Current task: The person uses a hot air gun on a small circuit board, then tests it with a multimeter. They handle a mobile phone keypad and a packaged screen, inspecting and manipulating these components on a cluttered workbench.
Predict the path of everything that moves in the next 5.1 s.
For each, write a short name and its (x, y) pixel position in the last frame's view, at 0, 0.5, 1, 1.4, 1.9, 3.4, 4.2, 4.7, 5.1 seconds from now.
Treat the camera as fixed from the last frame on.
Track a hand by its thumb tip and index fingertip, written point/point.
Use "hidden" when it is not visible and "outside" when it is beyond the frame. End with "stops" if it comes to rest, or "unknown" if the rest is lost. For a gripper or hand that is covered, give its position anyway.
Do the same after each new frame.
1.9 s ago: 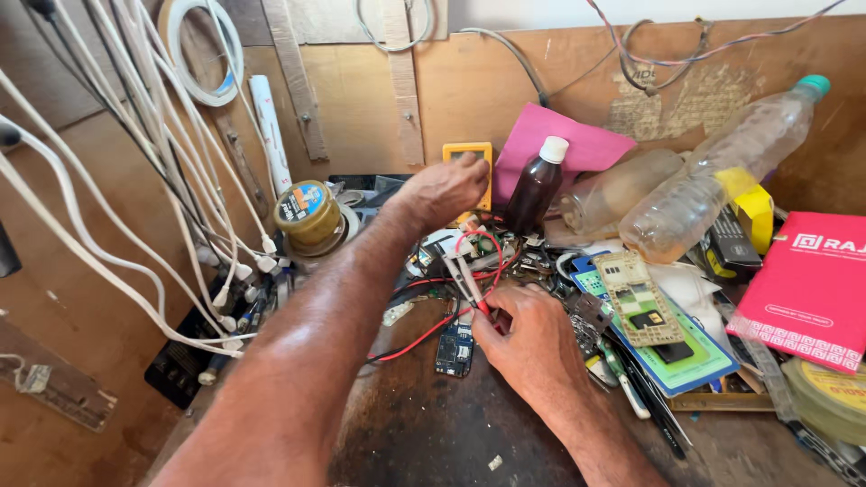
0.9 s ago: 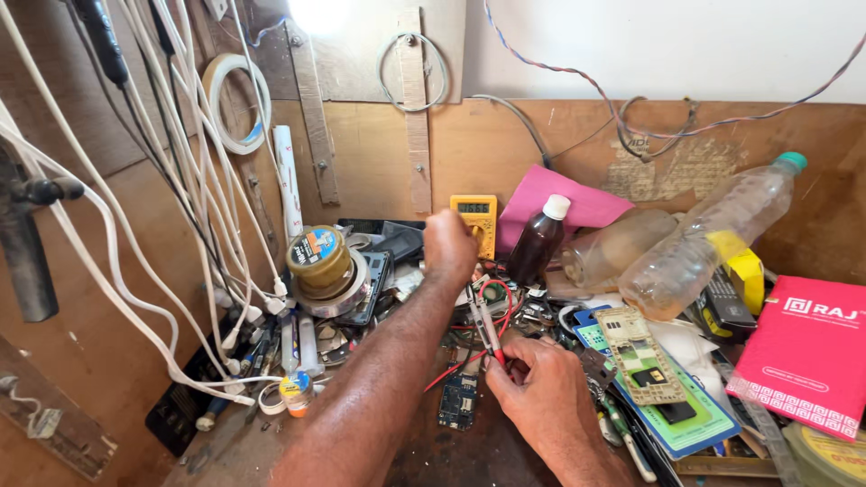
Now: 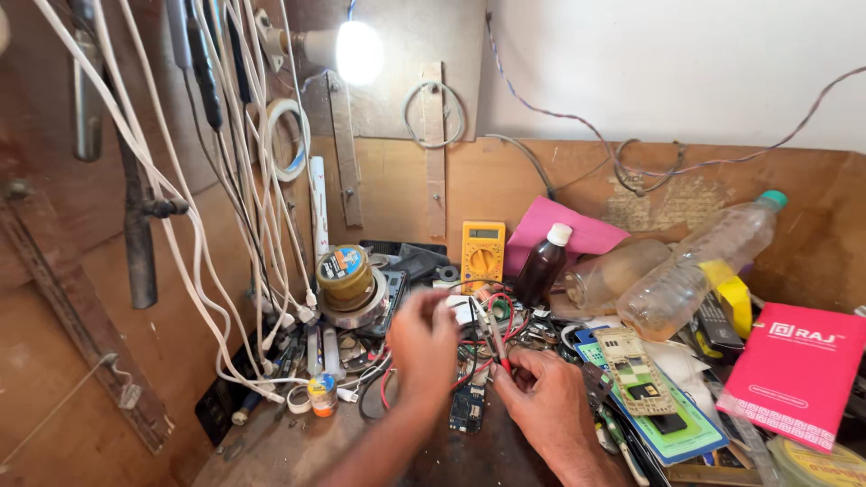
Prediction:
red multimeter probe: (499, 346) (486, 353) (496, 348) (511, 381) (508, 387) (509, 386) (513, 389) stops
black multimeter probe: (484, 330) (410, 356) (402, 359) (408, 365) (414, 367) (418, 371) (416, 374) (417, 376) (408, 369)
left hand: (445, 308)/(450, 303) (422, 357)/(428, 354) (426, 376)/(425, 368) (431, 381)/(429, 370) (435, 385)/(433, 373) (438, 389)/(435, 376) (439, 391)/(436, 378) (439, 391)/(436, 380) (430, 384)/(428, 376)
right hand: (498, 371)/(507, 364) (501, 377)/(500, 378) (490, 382)/(490, 371) (494, 393)/(493, 385) (490, 398)/(491, 392) (492, 403)/(493, 398) (494, 404)/(498, 395) stops

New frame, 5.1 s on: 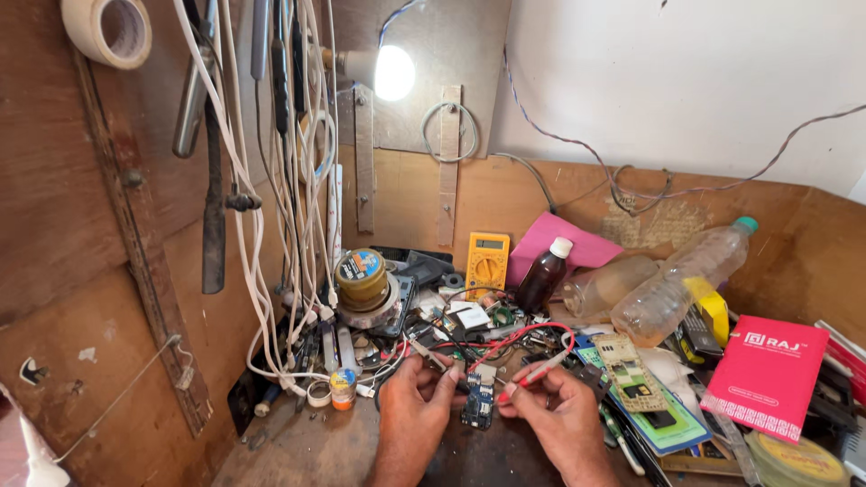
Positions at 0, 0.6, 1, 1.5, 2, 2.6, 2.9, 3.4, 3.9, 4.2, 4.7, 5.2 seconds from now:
black multimeter probe: (433, 358) (427, 359) (428, 361) (419, 354) (421, 362) (435, 340) stops
left hand: (454, 372)/(450, 365) (447, 368)/(442, 361) (446, 367)/(441, 359) (440, 365)/(434, 359) (443, 380)/(434, 364) (454, 355)/(444, 344) stops

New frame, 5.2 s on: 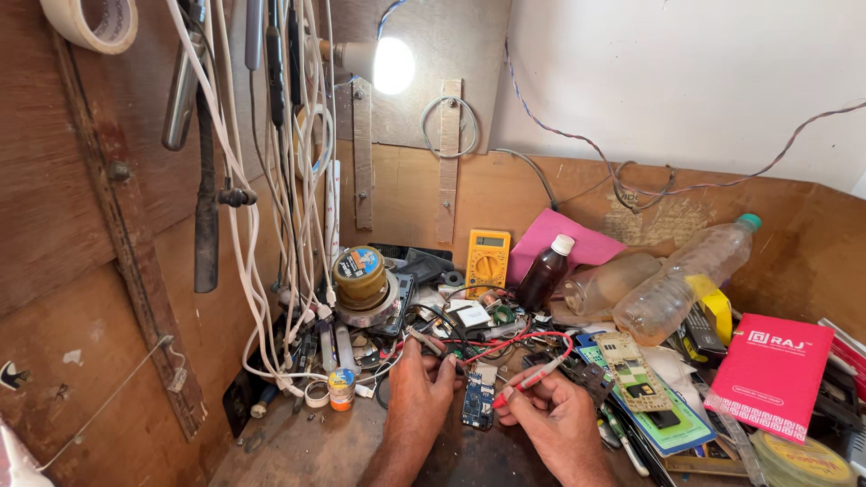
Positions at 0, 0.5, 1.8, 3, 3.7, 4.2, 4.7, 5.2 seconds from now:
red multimeter probe: (526, 383) (525, 384) (524, 385) (510, 351) (469, 358) (455, 353) (441, 348) (442, 346)
black multimeter probe: (432, 345) (432, 347) (431, 346) (495, 348) (521, 343) (520, 331) (519, 334) (530, 356)
left hand: (452, 357)/(441, 348) (451, 358)/(440, 350) (453, 358)/(440, 352) (484, 368)/(488, 368) (472, 356)/(474, 352) (457, 347)/(451, 343) stops
right hand: (512, 392)/(510, 387) (509, 392)/(509, 388) (511, 395)/(508, 395) (517, 380)/(513, 362) (510, 372)/(510, 366) (518, 361)/(514, 353) (510, 365)/(508, 351) (514, 373)/(514, 364)

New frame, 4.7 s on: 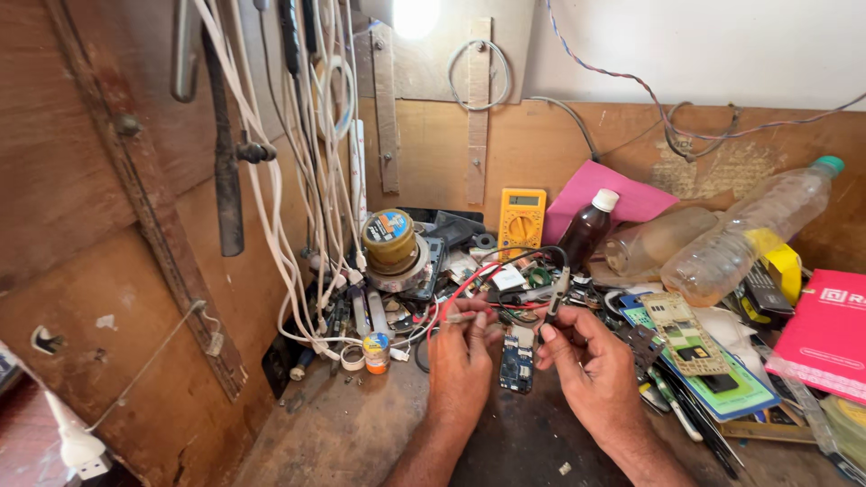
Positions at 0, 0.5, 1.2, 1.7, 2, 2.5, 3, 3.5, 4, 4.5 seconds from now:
black multimeter probe: (555, 300) (566, 324) (568, 325) (570, 328) (571, 333) (570, 333) (567, 340) stops
left hand: (483, 315)/(482, 308) (487, 315)/(485, 309) (493, 319)/(489, 315) (491, 320)/(487, 317) (491, 322)/(485, 318) (491, 322)/(485, 319) (489, 328)/(484, 325) stops
right hand: (545, 333)/(542, 318) (548, 341)/(549, 332) (549, 343)/(550, 332) (548, 346)/(549, 337) (549, 348)/(549, 342) (547, 351)/(549, 343) (545, 357)/(547, 348) stops

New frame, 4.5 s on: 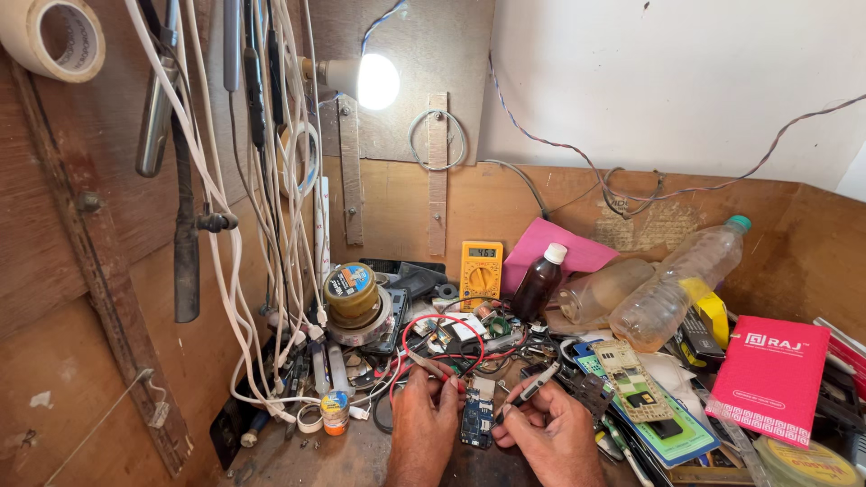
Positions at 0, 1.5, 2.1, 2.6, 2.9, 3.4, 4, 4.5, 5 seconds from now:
red multimeter probe: (437, 369) (438, 370) (440, 370) (440, 370) (439, 368) (445, 367) (422, 371) (423, 382) (431, 386)
black multimeter probe: (528, 391) (531, 386) (531, 386) (531, 386) (530, 385) (486, 381) (399, 363) (405, 376) (405, 381)
left hand: (453, 377)/(448, 376) (455, 379)/(449, 373) (456, 375)/(450, 372) (455, 376)/(450, 373) (454, 376)/(450, 372) (475, 375)/(471, 378) (414, 360)/(384, 371) (417, 365)/(405, 360) (429, 367)/(418, 361)
right hand: (509, 408)/(511, 397) (511, 402)/(511, 395) (511, 404)/(511, 393) (511, 405)/(511, 395) (509, 404)/(511, 394) (488, 412)/(483, 387) (597, 394)/(600, 379) (661, 422)/(672, 407) (662, 404)/(683, 395)

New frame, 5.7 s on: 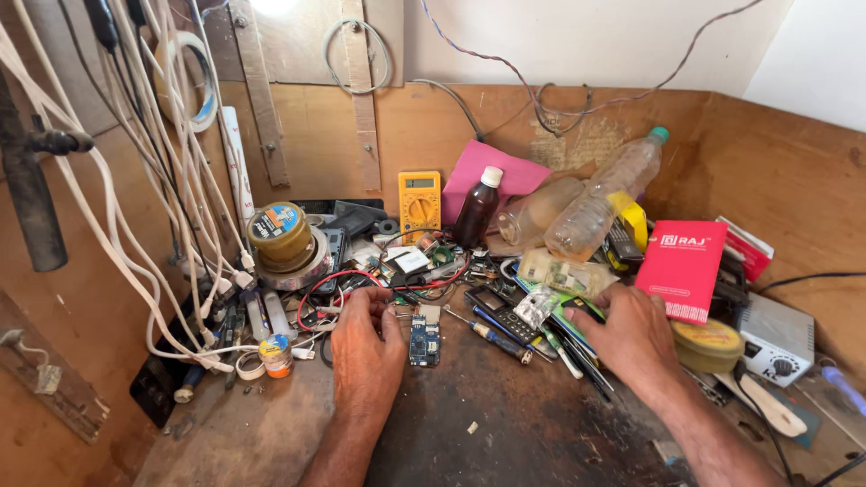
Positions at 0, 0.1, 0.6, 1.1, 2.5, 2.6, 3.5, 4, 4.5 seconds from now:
small blue circuit board: (425, 337) (425, 337) (425, 337) (425, 337) (390, 315) (390, 314) (401, 313) stops
small black phone screen: (590, 311) (584, 310) (555, 310) (492, 338) (479, 339) (482, 334) (476, 299) (458, 301) (460, 295)
left hand: (389, 308)/(383, 296) (392, 310)/(386, 298) (401, 322)/(396, 308) (418, 316)/(400, 314) (364, 297)/(390, 284) (372, 303)/(383, 282) (389, 298)/(400, 281) (394, 295)/(403, 275) (393, 292)/(411, 279)
right hand: (570, 317)/(602, 311) (573, 314)/(604, 311) (537, 316)/(543, 304) (478, 338)/(491, 331) (489, 334)/(495, 322) (492, 328)/(498, 317) (498, 296)/(489, 292) (479, 298)/(473, 292) (481, 294)/(473, 291)

